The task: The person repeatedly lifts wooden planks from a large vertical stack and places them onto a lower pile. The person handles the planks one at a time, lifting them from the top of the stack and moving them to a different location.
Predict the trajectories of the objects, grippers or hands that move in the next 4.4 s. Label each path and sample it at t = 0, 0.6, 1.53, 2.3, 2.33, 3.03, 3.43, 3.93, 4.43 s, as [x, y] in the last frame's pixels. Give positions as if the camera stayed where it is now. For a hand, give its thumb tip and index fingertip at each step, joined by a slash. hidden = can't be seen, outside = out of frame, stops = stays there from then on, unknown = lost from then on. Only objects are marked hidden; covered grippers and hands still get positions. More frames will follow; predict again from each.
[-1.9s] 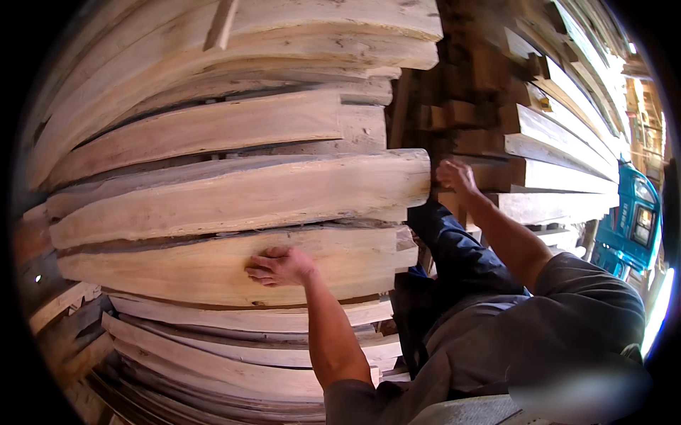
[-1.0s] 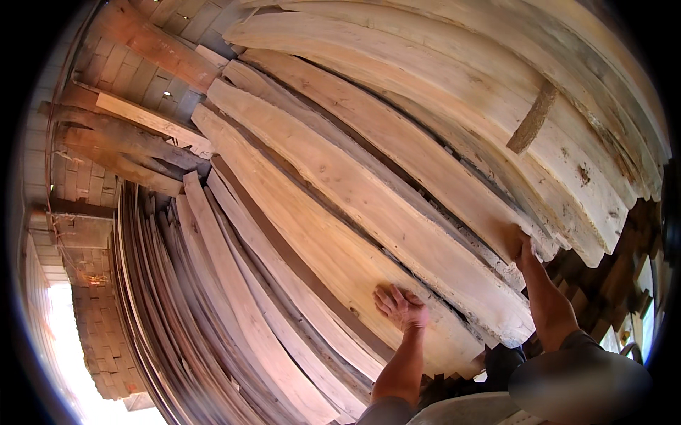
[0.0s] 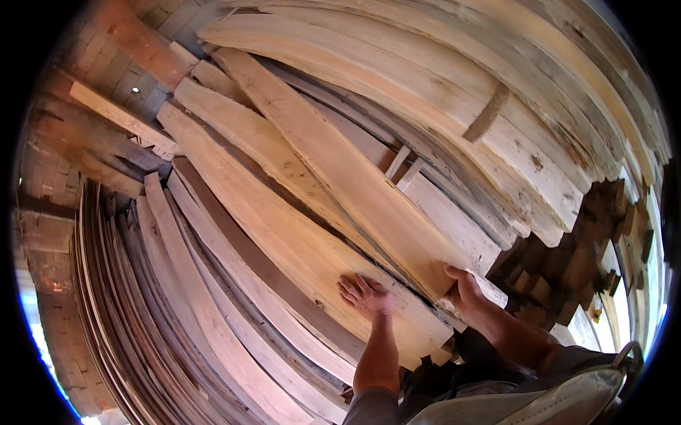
long tan wooden plank with a crack: [340, 165] [343, 152] [353, 145] [336, 160] [337, 158] [291, 168] [294, 182] [290, 172] [323, 148]
left hand: [372, 283]/[354, 275] [371, 278]/[358, 274] [377, 281]/[360, 273] [369, 292]/[359, 284] [374, 289]/[366, 281] [329, 294]/[327, 287] [352, 300]/[339, 296] [352, 294]/[347, 283] [393, 265]/[387, 258]
right hand: [449, 268]/[443, 267] [451, 263]/[444, 261] [471, 257]/[459, 256] [424, 281]/[411, 283] [423, 281]/[410, 282] [353, 318]/[343, 312] [424, 294]/[422, 299] [375, 273]/[383, 264] [417, 240]/[412, 248]

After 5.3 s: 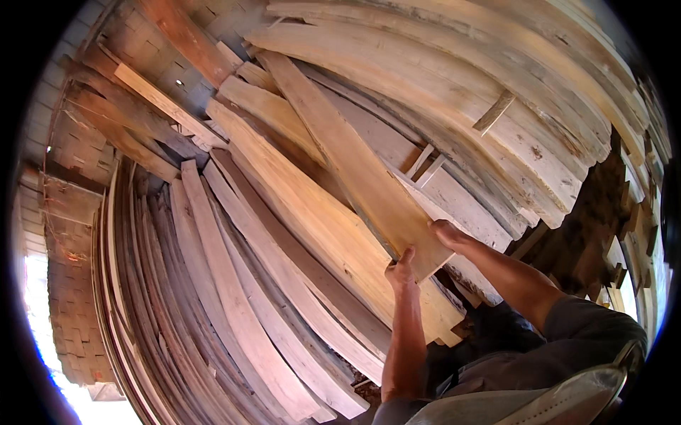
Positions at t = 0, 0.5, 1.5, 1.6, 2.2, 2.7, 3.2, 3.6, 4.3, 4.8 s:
long tan wooden plank with a crack: [346, 154] [312, 158] [261, 179] [252, 179] [330, 152] [272, 178] [323, 144] [298, 155] [283, 175] [301, 172]
left hand: [410, 244]/[407, 245] [349, 279]/[350, 274] [271, 293]/[279, 288] [258, 294]/[264, 289] [406, 248]/[405, 251] [304, 292]/[312, 290] [402, 251]/[400, 252] [332, 264]/[341, 258] [310, 278]/[316, 273] [337, 268]/[341, 259]
right hand: [427, 220]/[429, 233] [376, 258]/[372, 261] [295, 287]/[296, 285] [278, 289]/[279, 288] [420, 227]/[416, 236] [334, 285]/[329, 282] [416, 231]/[419, 239] [359, 244]/[366, 252] [335, 268]/[338, 271] [355, 244]/[357, 253]

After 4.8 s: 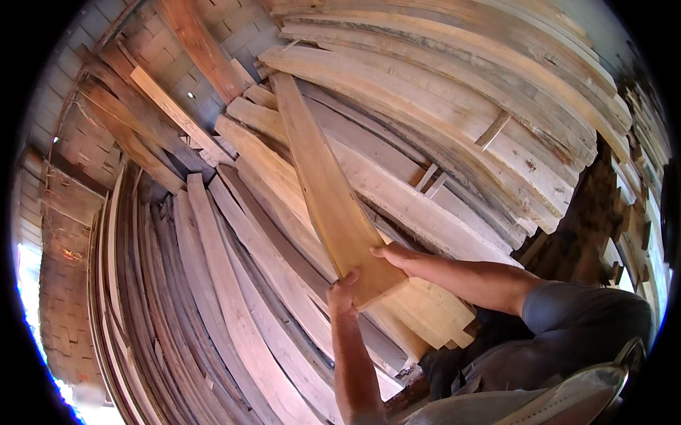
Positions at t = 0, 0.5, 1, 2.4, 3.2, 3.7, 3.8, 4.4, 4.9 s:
long tan wooden plank with a crack: [321, 178] [352, 156] [267, 184] [317, 275] [298, 185] [298, 177] [297, 181] [289, 187] [346, 206]
left hand: [354, 269]/[356, 263] [424, 244]/[419, 252] [254, 303]/[263, 298] [306, 285]/[306, 295] [315, 289]/[317, 295] [311, 296]/[317, 297] [312, 298]/[318, 301] [320, 288]/[323, 284] [429, 351]/[431, 341]
right hand: [370, 248]/[370, 259] [432, 227]/[434, 236] [290, 293]/[289, 295] [341, 287]/[345, 286] [345, 288]/[350, 284] [344, 292]/[351, 289] [344, 294]/[351, 291] [345, 283]/[345, 279] [457, 329]/[451, 318]

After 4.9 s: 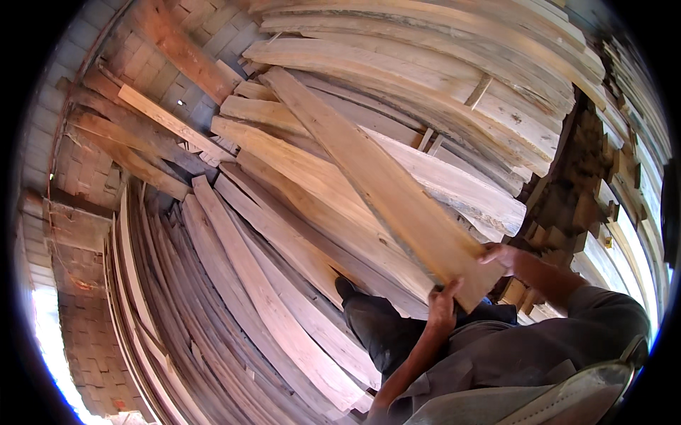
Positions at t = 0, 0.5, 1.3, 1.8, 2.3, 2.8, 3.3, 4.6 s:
long tan wooden plank with a crack: [367, 170] [423, 185] [414, 168] [409, 174] [409, 185] [403, 193] [390, 190] [408, 184]
left hand: [459, 282]/[458, 276] [452, 231]/[455, 230] [420, 197]/[425, 198] [415, 178]/[429, 172] [420, 213]/[430, 211] [434, 238]/[438, 237] [398, 207]/[391, 212] [361, 319]/[343, 314]
right hand: [478, 261]/[471, 255] [544, 288]/[531, 281] [558, 290]/[545, 291] [569, 299]/[556, 303] [563, 295]/[550, 299] [550, 300]/[536, 307] [557, 289]/[550, 298] [539, 268]/[536, 271]

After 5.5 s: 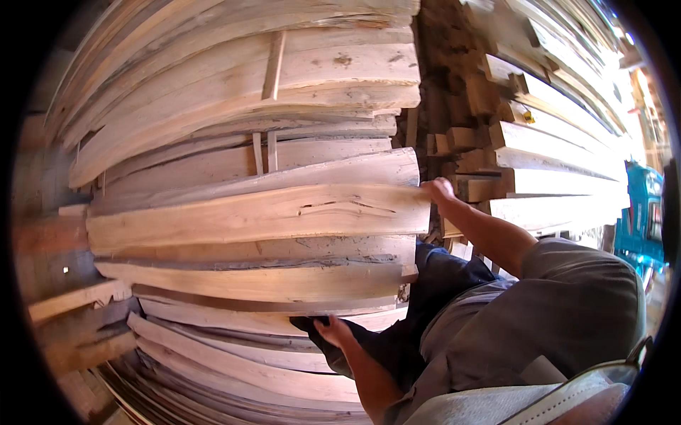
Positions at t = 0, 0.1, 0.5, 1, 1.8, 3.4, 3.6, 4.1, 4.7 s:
long tan wooden plank with a crack: [266, 214] [249, 228] stops
left hand: [328, 315]/[312, 316] [341, 296]/[327, 297] [365, 302]/[350, 310] [359, 367]/[348, 371] [375, 361]/[364, 370] [306, 212]/[289, 213] [307, 213]/[289, 214] [310, 211]/[290, 211] [309, 256]/[304, 252]
right hand: [423, 184]/[426, 188] [435, 169]/[440, 171] [396, 168]/[388, 146] [393, 180]/[385, 166] [388, 188]/[379, 170] [399, 175]/[400, 166] [396, 173]/[400, 168] [398, 174]/[401, 170] [388, 169]/[393, 172]

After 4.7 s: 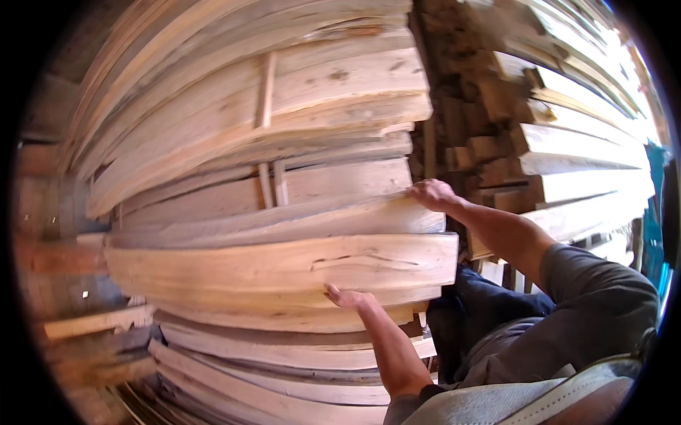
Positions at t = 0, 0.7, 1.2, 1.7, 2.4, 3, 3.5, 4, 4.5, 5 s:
pale knotty wooden plank: [243, 119] [243, 119] [229, 127] [228, 123] [230, 135] [248, 133] [272, 135] [271, 187] [245, 180] [241, 174]
left hand: [328, 288]/[324, 283] [323, 273]/[320, 260] [338, 281]/[334, 269] [339, 256]/[329, 279] [340, 252]/[334, 277] [339, 254]/[331, 276] [334, 270]/[329, 284] [335, 268]/[323, 287] [381, 199]/[381, 203] [382, 199]/[385, 205]
right hand: [410, 192]/[416, 194] [420, 189]/[420, 194] [421, 69]/[415, 61] [425, 75]/[426, 74] [427, 92]/[429, 94] [437, 115]/[434, 116] [440, 121]/[437, 137] [431, 193]/[426, 196] [436, 184]/[423, 188] [433, 170]/[423, 170]

